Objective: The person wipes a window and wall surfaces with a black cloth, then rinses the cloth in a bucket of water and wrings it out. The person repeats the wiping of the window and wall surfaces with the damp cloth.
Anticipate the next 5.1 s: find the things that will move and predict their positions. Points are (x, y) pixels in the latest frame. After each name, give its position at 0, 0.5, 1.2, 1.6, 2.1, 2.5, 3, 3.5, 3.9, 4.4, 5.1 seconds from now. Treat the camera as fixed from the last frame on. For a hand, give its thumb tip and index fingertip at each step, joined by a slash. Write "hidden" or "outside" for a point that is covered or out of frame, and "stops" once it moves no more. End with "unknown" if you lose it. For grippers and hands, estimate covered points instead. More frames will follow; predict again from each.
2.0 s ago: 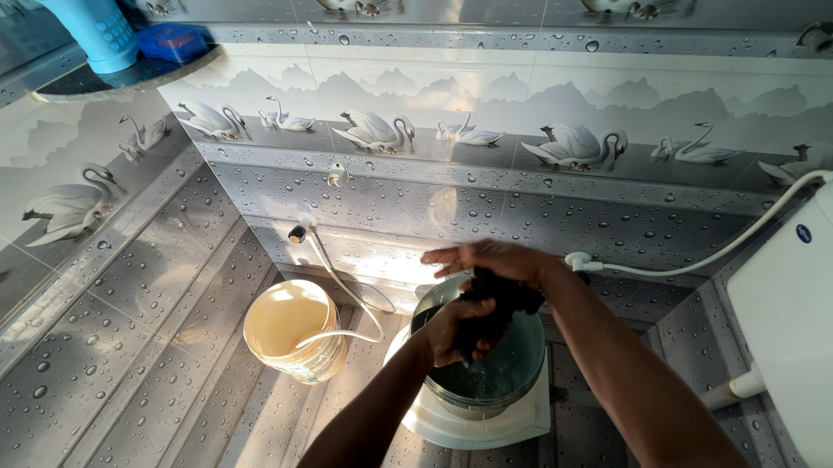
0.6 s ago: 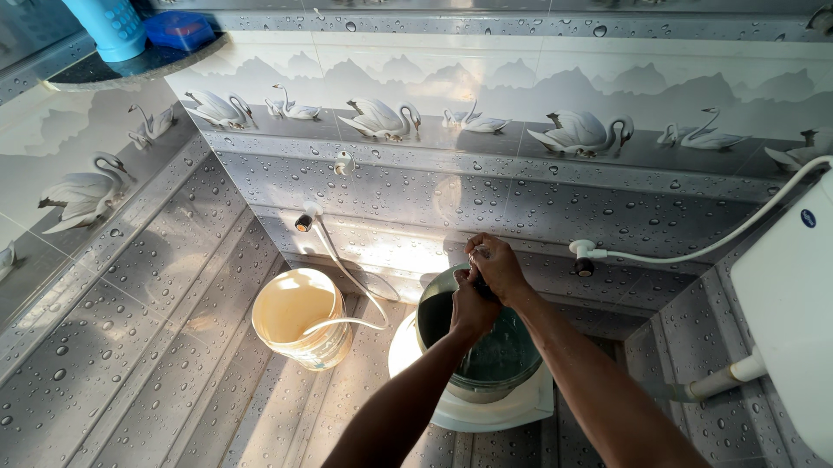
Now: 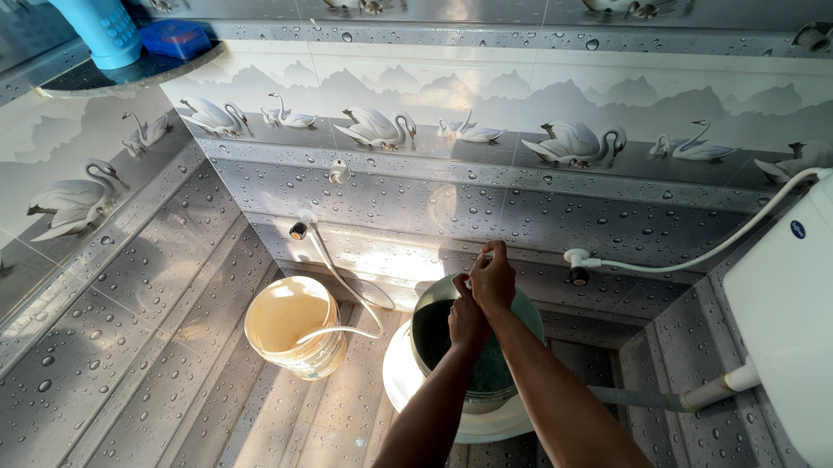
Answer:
black cloth: (476, 281) (482, 273) (527, 299) (501, 300) (479, 272) (478, 268) (475, 273) (498, 295) (478, 290) (479, 275) (481, 264)
left hand: (498, 303)/(466, 281) (510, 297)/(482, 290) (545, 310)/(543, 313) (526, 319)/(511, 310) (509, 294)/(479, 276) (506, 296)/(471, 278) (495, 281)/(479, 274) (521, 310)/(525, 309) (506, 303)/(487, 289) (508, 291)/(479, 280) (503, 289)/(485, 282)
right hand: (480, 257)/(485, 253) (489, 229)/(474, 242) (511, 252)/(498, 251) (477, 269)/(473, 271) (473, 248)/(470, 245) (475, 249)/(480, 242) (464, 239)/(469, 230) (480, 267)/(469, 263) (462, 267)/(455, 268) (472, 255)/(466, 257) (477, 251)/(474, 249)

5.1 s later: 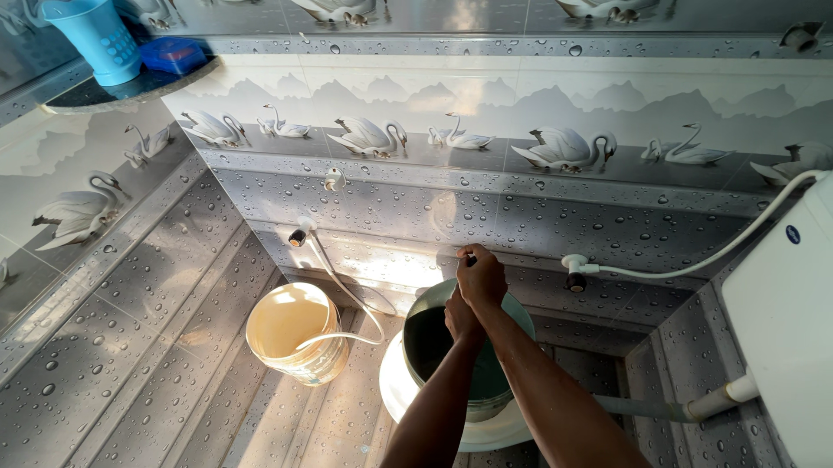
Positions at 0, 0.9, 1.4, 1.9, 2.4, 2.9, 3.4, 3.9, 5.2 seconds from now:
black cloth: (469, 270) (511, 266) (572, 264) outside outside hidden hidden hidden hidden
left hand: (491, 295)/(474, 288) (524, 268)/(520, 263) (558, 280)/(542, 259) (566, 283)/(601, 265) outside outside unknown
right hand: (463, 257)/(461, 255) (522, 288)/(523, 239) (598, 283)/(610, 275) outside outside unknown

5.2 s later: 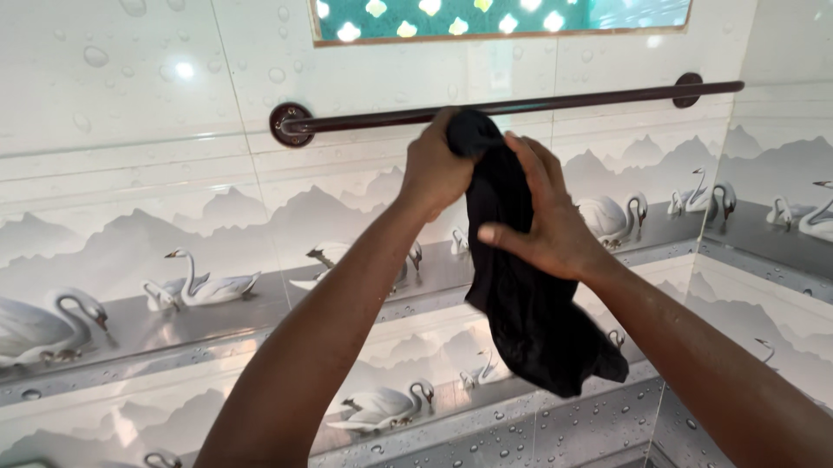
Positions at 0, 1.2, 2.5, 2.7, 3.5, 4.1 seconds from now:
black cloth: (523, 279) hidden outside outside outside outside
left hand: (485, 150)/(474, 116) outside (628, 10)/outside (623, 5)/outside (621, 13)/outside (623, 14)/outside

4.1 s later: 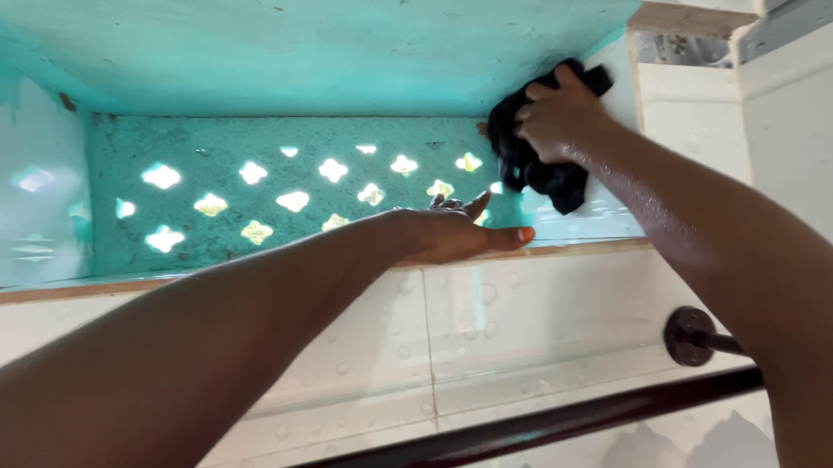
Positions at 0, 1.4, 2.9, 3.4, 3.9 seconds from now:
black cloth: (540, 143) (557, 219) (520, 229) (445, 237) (509, 232)
left hand: (529, 238)/(483, 194) (497, 244)/(470, 222) (374, 231)/(384, 220) (374, 229)/(378, 212) (354, 236)/(380, 227)
right hand: (542, 151)/(528, 147) (585, 220)/(554, 229) (512, 228)/(519, 231) (413, 229)/(413, 228) (490, 234)/(497, 232)

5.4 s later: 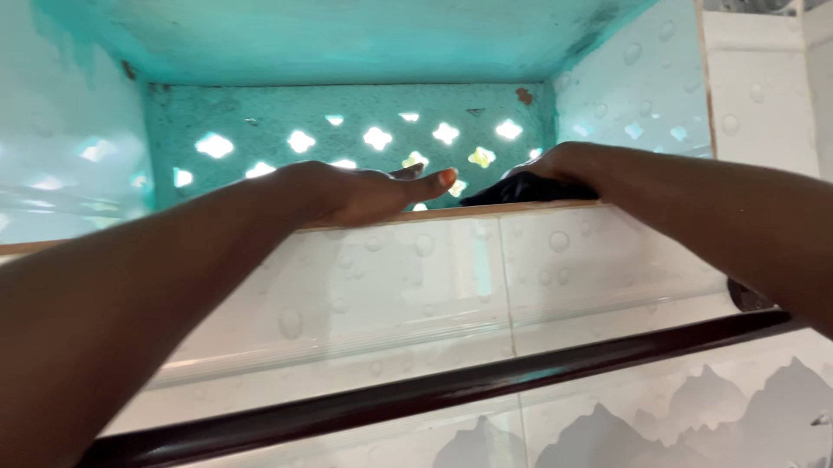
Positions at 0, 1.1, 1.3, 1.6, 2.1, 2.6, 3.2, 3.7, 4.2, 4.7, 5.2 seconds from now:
black cloth: (527, 190) (489, 178) (495, 195) (451, 200) (287, 218) (266, 229) (312, 200) (267, 268) (131, 163) (119, 206) (132, 206)
left hand: (447, 178)/(430, 169) (240, 192)/(228, 138) (155, 196)/(151, 123) (141, 184)/(156, 109) (157, 154)/(162, 52) (152, 147)/(152, 39) (76, 115)/outside outside outside outside outside
right hand: (501, 201)/(509, 203) (469, 184)/(480, 181) (444, 203)/(462, 200) (369, 219)/(394, 215) (177, 229)/(224, 218) (120, 227)/(169, 211) (200, 133)/(243, 121) (144, 217)/(158, 193) (48, 37)/outside (116, 195)/(78, 115) (71, 115)/(59, 32)

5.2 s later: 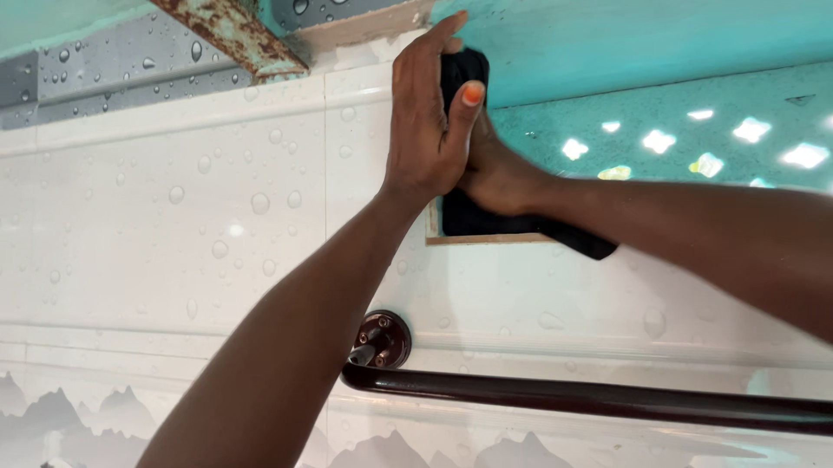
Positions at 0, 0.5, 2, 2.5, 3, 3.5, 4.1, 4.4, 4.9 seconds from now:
black cloth: (484, 212) (506, 201) (523, 245) (738, 252) (711, 272) (611, 288) (616, 351) (619, 405) outside
left hand: (469, 93)/(452, 25) (483, 104)/(467, 39) (486, 100)/(457, 28) (504, 89)/(483, 36) (539, 112)/(510, 77) (529, 130)/(500, 104) (538, 138)/(513, 135) (516, 210)/(503, 203) outside/(599, 404)
right hand: (459, 146)/(458, 88) (483, 159)/(478, 137) (498, 225)/(484, 225) (613, 192)/(620, 144) (588, 202)/(599, 201) (466, 211)/(471, 198) (513, 300)/(466, 249) (571, 357)/(510, 325) (584, 381)/(558, 346)

